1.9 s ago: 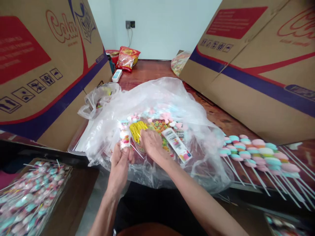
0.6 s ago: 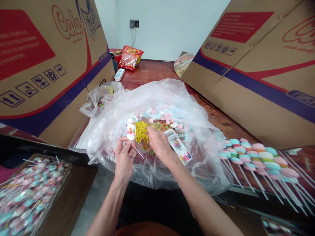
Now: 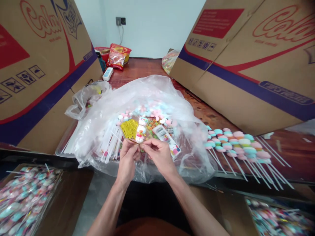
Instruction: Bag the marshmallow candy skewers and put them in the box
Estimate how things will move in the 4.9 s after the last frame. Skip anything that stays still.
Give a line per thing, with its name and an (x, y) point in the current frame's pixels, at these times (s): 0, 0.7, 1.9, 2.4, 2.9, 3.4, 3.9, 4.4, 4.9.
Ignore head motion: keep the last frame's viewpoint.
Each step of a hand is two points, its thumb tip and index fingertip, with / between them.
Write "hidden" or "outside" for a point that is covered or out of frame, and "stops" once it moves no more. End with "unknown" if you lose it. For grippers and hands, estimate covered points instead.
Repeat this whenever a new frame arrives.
bagged marshmallow skewer: (141, 131) (161, 137) (216, 195) (247, 189) hidden hidden hidden hidden hidden
gold twist tie: (138, 143) (158, 153) hidden (247, 210) hidden hidden hidden hidden hidden
printed clear candy bag: (166, 140) (166, 140) (166, 140) (166, 140) (171, 138) (180, 140) (184, 143) (180, 139) (173, 137)
marshmallow skewer: hidden hidden hidden hidden hidden hidden hidden (244, 147) (213, 157)
left hand: (140, 145)/(135, 145) (162, 150)/(156, 154) unknown
right hand: (141, 145)/(141, 148) (159, 151)/(160, 155) (218, 173)/(213, 179) (253, 214)/(242, 212) (215, 171)/(209, 168) (185, 152)/(183, 157) (200, 158)/(200, 174) (240, 153)/(236, 153) (241, 179)/(233, 177)

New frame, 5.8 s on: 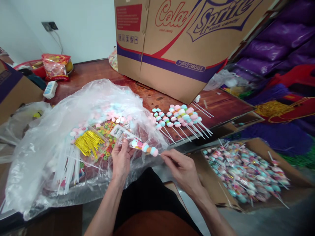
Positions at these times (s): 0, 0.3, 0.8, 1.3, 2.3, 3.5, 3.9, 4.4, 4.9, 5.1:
printed clear candy bag: (127, 138) (127, 138) (128, 138) (128, 140) (129, 142) (136, 138) (134, 144) (131, 142) (132, 145) (130, 143)
marshmallow skewer: (145, 147) (143, 150) (141, 149) (138, 149) (137, 151) (141, 143) (138, 148) (134, 146) (134, 149) (133, 146)
left hand: (128, 139)/(127, 139) (127, 139)/(126, 142) (130, 142)/(132, 146) (132, 141)/(133, 144) (133, 140)/(134, 142) (140, 144)/(145, 145) (135, 138)/(139, 142) (135, 142)/(140, 144) (132, 139)/(137, 144) (134, 141)/(139, 145)
right hand: (163, 156)/(160, 159) (160, 159)/(157, 164) (159, 158)/(155, 162) (155, 161)/(154, 169) (149, 162)/(148, 161) (150, 155)/(148, 160) (147, 157)/(147, 165) (145, 158)/(141, 161) (143, 159)/(138, 162) (142, 157)/(137, 160)

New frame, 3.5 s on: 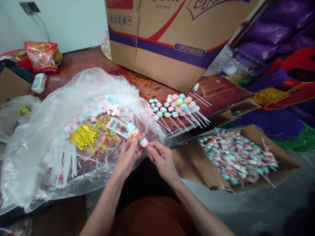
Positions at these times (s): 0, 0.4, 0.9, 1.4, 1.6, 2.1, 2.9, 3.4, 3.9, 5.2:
printed clear candy bag: (132, 129) (130, 136) (127, 134) (127, 137) (126, 134) (127, 138) (123, 137) (125, 137) (125, 138) (124, 133)
marshmallow skewer: (138, 134) (134, 140) (131, 138) (131, 141) (129, 138) (130, 140) (126, 139) (128, 140) (127, 140) (125, 133)
left hand: (136, 136)/(142, 137) (131, 129)/(136, 133) (132, 133)/(137, 136) (128, 131)/(134, 135) (130, 133)/(136, 137) (130, 133)/(136, 136) (125, 131)/(128, 133) (129, 133)/(131, 136) (126, 132)/(131, 136) (123, 133)/(131, 135)
right hand: (147, 146)/(145, 150) (144, 148)/(144, 156) (142, 149)/(138, 153) (140, 150)/(135, 154) (139, 148)/(134, 151) (139, 149)/(136, 153) (138, 148)/(131, 143) (137, 146)/(137, 149) (135, 148)/(133, 146) (135, 149)/(133, 154)

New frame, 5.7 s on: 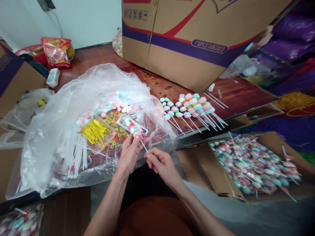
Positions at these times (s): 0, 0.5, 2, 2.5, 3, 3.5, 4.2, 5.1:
printed clear candy bag: (134, 128) (137, 124) (127, 131) (121, 134) (86, 137) (58, 148) (67, 139) (107, 129)
marshmallow skewer: (134, 128) (137, 124) (127, 131) (121, 134) (86, 137) (58, 148) (67, 139) (107, 129)
gold twist tie: hidden hidden hidden hidden hidden hidden (91, 125) (104, 142)
left hand: (141, 135)/(142, 136) (146, 140)/(149, 141) unknown
right hand: (146, 152)/(146, 159) (144, 146)/(147, 157) (137, 150)/(140, 162) (132, 149)/(135, 159) (103, 151)/(111, 161) unknown

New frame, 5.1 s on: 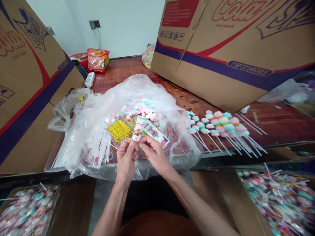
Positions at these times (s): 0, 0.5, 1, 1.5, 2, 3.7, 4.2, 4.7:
printed clear candy bag: (138, 130) (160, 134) (156, 132) (178, 136) (244, 191) hidden hidden hidden
marshmallow skewer: (138, 130) (160, 134) (156, 132) (178, 136) (244, 191) hidden hidden hidden
gold twist tie: (134, 141) (155, 147) (157, 147) (173, 154) hidden hidden hidden hidden
left hand: (136, 141)/(134, 148) (155, 145)/(154, 146) (158, 145)/(153, 146) (172, 145)/(174, 145) (235, 184)/(232, 192) unknown
right hand: (139, 144)/(141, 147) (157, 147)/(160, 151) (165, 149)/(159, 149) (182, 153)/(175, 155) (260, 194)/(250, 195) (187, 161)/(186, 168) (179, 152)/(178, 152) (192, 158)/(188, 161)

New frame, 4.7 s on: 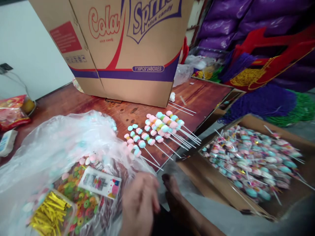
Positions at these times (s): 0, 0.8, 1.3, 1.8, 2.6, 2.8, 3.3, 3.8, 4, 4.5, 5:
left hand: (150, 175)/(158, 186) (128, 131)/(131, 129) (127, 132)/(133, 133) (129, 132)/(135, 132) (124, 130)/(128, 128) (126, 123)/(129, 123) (129, 126)/(130, 124) (130, 129)/(133, 128) (129, 128)/(133, 129) (130, 129)/(135, 129) (131, 129)/(136, 132)
right hand: (160, 170)/(160, 174) (149, 154)/(145, 155) (147, 152)/(143, 154) (146, 150)/(143, 154) (142, 155)/(144, 154) (143, 156)/(143, 161) (159, 160)/(153, 162) (151, 146)/(148, 149) (150, 144)/(148, 147) (149, 143)/(145, 145) (144, 143)/(141, 143)

